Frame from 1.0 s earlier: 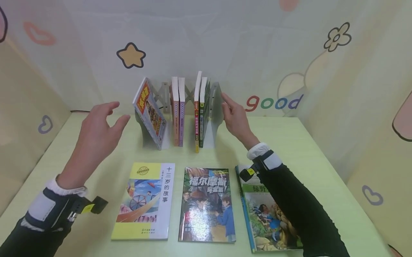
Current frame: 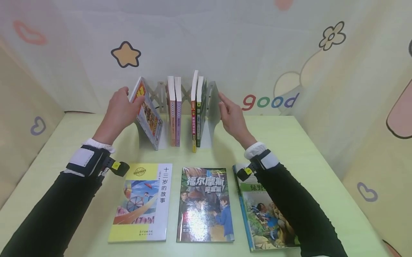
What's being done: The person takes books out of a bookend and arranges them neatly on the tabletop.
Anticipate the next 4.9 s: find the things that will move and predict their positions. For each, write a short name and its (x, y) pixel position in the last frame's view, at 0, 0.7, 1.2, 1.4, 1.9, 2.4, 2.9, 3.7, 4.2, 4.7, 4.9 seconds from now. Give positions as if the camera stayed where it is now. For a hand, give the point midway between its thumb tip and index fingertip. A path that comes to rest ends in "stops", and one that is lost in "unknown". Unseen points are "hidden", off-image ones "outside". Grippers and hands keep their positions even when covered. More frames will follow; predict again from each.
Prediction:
light blue book with red and yellow title: (147, 114) (148, 114) (147, 114) (146, 114) (144, 114) (142, 120) (139, 127) (134, 126) (126, 126) (119, 129) (122, 133)
left hand: (145, 96) (148, 100) (146, 101) (145, 101) (143, 105) (140, 115) (139, 129) (130, 122) (111, 117) (96, 116) (98, 119)

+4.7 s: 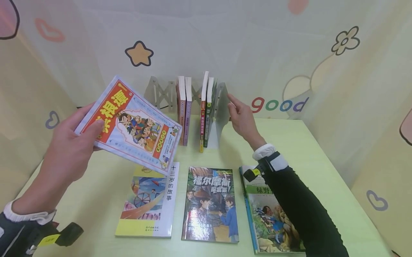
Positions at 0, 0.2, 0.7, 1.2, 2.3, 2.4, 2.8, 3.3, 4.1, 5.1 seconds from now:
light blue book with red and yellow title: (131, 126) (135, 130) (152, 142) (163, 150) (192, 169) (193, 170) (201, 172) (207, 174) (224, 168) (267, 150)
left hand: (111, 113) (112, 115) (130, 123) (145, 128) (178, 141) (180, 142) (187, 143) (193, 144) (178, 132) (151, 95)
right hand: (229, 102) (229, 102) (230, 105) (235, 113) (217, 145) (217, 147) (214, 153) (215, 156) (236, 151) (281, 138)

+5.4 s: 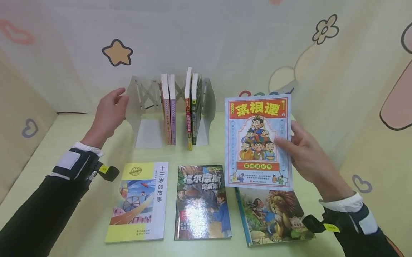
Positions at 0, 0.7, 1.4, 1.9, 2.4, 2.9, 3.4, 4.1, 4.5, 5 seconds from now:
light blue book with red and yellow title: (258, 142) (260, 144) (240, 157) (221, 170) (209, 182) (204, 193) (203, 197) stops
right hand: (272, 128) (276, 126) (256, 141) (235, 153) (222, 164) (218, 172) (218, 178) (219, 186) stops

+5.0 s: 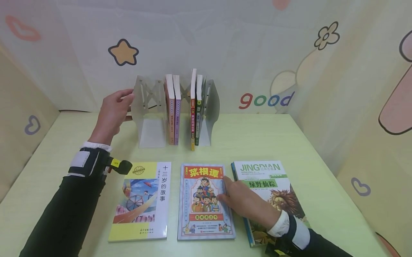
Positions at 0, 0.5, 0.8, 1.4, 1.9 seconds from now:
right hand: (221, 185) (229, 166) (236, 143) (223, 99) (209, 85)

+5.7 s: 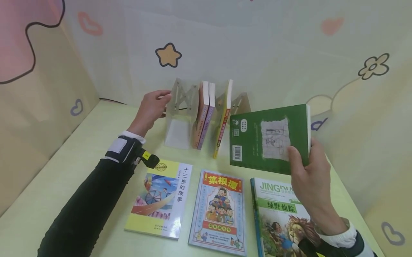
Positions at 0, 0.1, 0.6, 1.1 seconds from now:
green Diary of a Wimpy Kid book: hidden (270, 141) (269, 145) (264, 148)

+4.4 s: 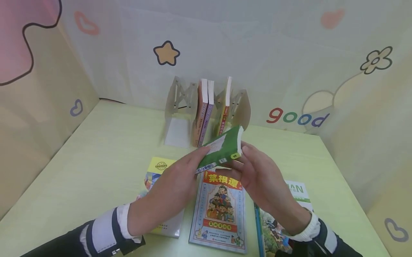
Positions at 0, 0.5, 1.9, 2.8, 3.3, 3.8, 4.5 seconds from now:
green Diary of a Wimpy Kid book: (214, 151) (205, 154) (156, 163) (139, 157) (146, 168) (154, 186) (152, 196)
left hand: (207, 158) (200, 154) (152, 147) (136, 139) (143, 143) (153, 161) (149, 175)
right hand: (235, 140) (237, 140) (248, 109) (245, 111) stops

